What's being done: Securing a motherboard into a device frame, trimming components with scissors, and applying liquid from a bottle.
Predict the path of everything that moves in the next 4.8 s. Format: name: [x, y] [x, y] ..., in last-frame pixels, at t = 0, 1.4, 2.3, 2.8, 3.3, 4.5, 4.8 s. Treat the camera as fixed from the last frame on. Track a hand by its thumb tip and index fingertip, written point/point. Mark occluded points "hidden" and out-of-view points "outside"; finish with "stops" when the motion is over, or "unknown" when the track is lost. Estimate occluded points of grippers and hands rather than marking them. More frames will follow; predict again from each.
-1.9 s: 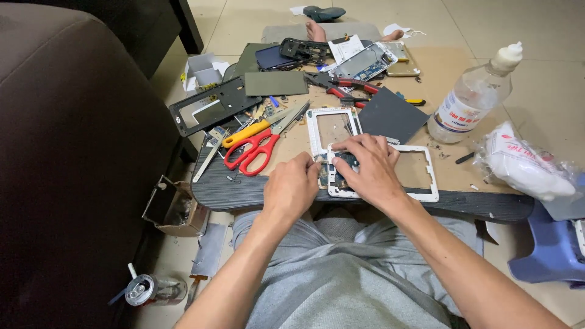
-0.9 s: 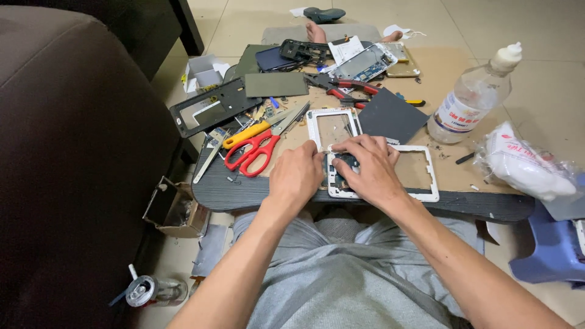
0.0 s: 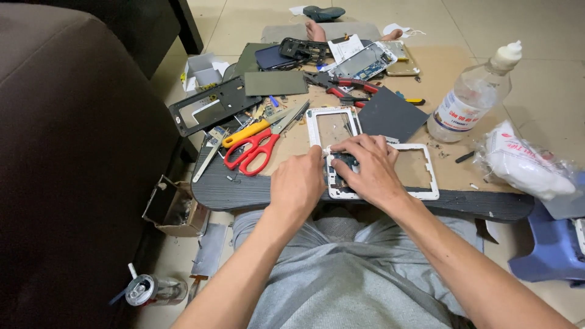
white plastic device frame: [383, 171] [382, 171] [384, 171] [387, 162] [369, 170] [348, 203] [369, 205]
small thin metal blade: hidden hidden [317, 166] [297, 156] [299, 159] [298, 155] [297, 150]
left hand: [315, 161]/[315, 164] [320, 170]/[318, 175] [309, 164]/[305, 172] [297, 162]/[292, 167] [295, 168]/[288, 165] [300, 160]/[299, 163] [296, 156]/[293, 159]
right hand: [336, 161]/[334, 152] [336, 162]/[332, 153] [330, 180]/[336, 146] [354, 176]/[352, 170] [412, 138]/[405, 131] [375, 164]/[373, 161] [372, 152]/[368, 156]

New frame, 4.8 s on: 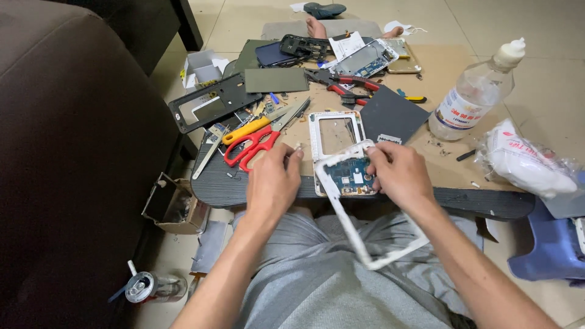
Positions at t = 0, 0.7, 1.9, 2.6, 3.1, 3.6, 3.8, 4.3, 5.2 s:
white plastic device frame: [370, 204] [389, 191] stops
clear plastic bottle with white nozzle: [473, 96] [473, 96] [473, 96] [473, 96] [473, 96] [474, 93] [446, 96] [409, 133] [410, 136]
left hand: [297, 153]/[294, 157] [304, 153]/[298, 161] [329, 171]/[328, 175] [333, 169]/[329, 170] [331, 169]/[328, 171] [332, 172]/[331, 178] [331, 168]/[328, 176] [331, 156]/[331, 166] [333, 162]/[332, 171]
right hand: [373, 151]/[369, 155] [343, 157]/[344, 146] [344, 168]/[340, 165] [352, 162]/[347, 164] [396, 138]/[394, 128] [445, 102]/[494, 92] [420, 119]/[472, 86] [400, 151]/[415, 109] [412, 158]/[407, 119]

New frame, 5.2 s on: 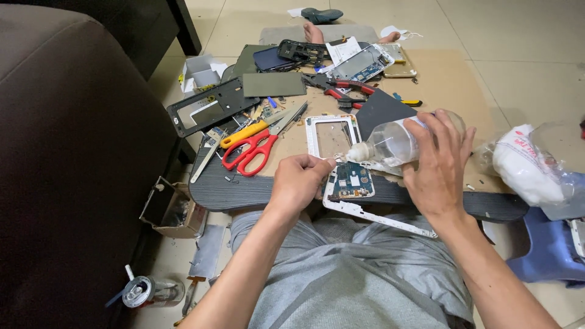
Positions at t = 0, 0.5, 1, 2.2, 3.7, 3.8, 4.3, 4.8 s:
clear plastic bottle with white nozzle: [407, 140] [406, 139] [473, 96] [479, 102] stops
left hand: [332, 165]/[330, 175] [330, 166]/[329, 174] [328, 169]/[325, 180] [324, 162]/[319, 166] [324, 161]/[318, 161] [325, 164]/[320, 163] [320, 162]/[318, 159] [319, 157]/[323, 159]
right hand: [409, 161]/[404, 123] [412, 161]/[405, 122] [441, 118]/[498, 94] [316, 198]/[349, 153] [321, 201]/[345, 157] stops

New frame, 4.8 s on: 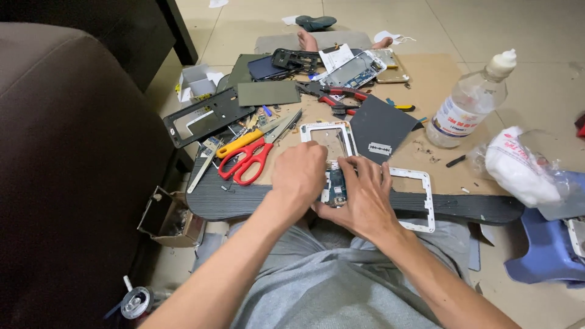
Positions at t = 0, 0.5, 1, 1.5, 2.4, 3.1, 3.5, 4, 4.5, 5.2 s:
left hand: [314, 162]/[317, 164] [312, 162]/[314, 163] [309, 164]/[312, 163] [308, 167]/[304, 169] [319, 168]/[318, 169] [321, 164]/[319, 167] [322, 164]/[314, 167] [315, 167]/[307, 171] [314, 172]/[309, 173] [313, 171]/[308, 177]

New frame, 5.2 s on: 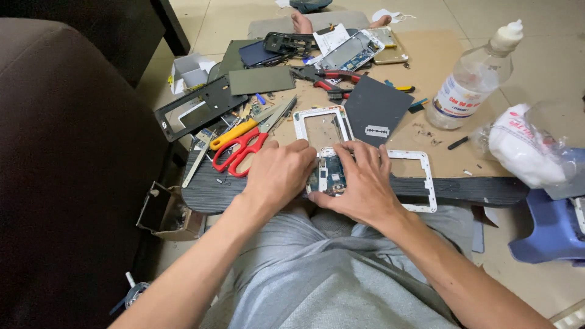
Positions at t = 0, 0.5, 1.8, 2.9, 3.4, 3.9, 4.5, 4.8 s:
white plastic device frame: [377, 179] [378, 177] [374, 175] [395, 170] [396, 169] [395, 176] [380, 188] [379, 191]
left hand: [309, 159]/[305, 165] [313, 179]/[302, 187] [302, 177]/[297, 178] [314, 182]/[312, 174] [316, 175]/[319, 180] [316, 183]/[322, 178] [315, 187]/[309, 177] [309, 187]/[307, 180]
right hand: [312, 195]/[334, 147] [314, 193]/[336, 145] [313, 211]/[338, 145] [338, 194]/[352, 140] [335, 195]/[354, 141] [340, 196]/[354, 140] [331, 200]/[339, 145] [332, 201]/[337, 147]

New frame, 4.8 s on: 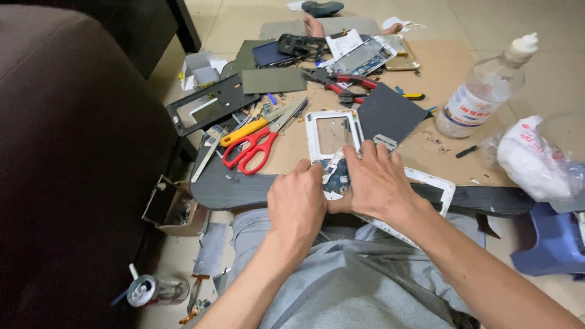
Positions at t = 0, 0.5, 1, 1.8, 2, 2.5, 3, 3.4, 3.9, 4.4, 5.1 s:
white plastic device frame: [388, 195] [388, 192] [386, 193] [383, 193] [382, 195] [384, 191] [384, 172] [389, 177] [388, 177] [386, 165] [387, 166]
small thin metal blade: hidden hidden hidden hidden hidden hidden [317, 173] [318, 177] [298, 166] [299, 160] [299, 156]
left hand: [316, 188]/[315, 181] [310, 193]/[311, 193] [309, 188]/[310, 191] [305, 186]/[309, 186] [310, 177]/[312, 178] [310, 190]/[310, 191] [311, 181]/[311, 179] [313, 185]/[312, 183] [301, 171]/[298, 168] [298, 169]/[296, 168] [298, 166]/[294, 155]
right hand: [340, 202]/[347, 149] [363, 190]/[350, 147] [326, 202]/[349, 149] [327, 202]/[348, 148] [325, 204]/[345, 149] [323, 202]/[350, 146] [336, 208]/[348, 137] [339, 214]/[364, 153] [361, 182]/[359, 167] [337, 201]/[336, 180] [376, 149]/[379, 135]

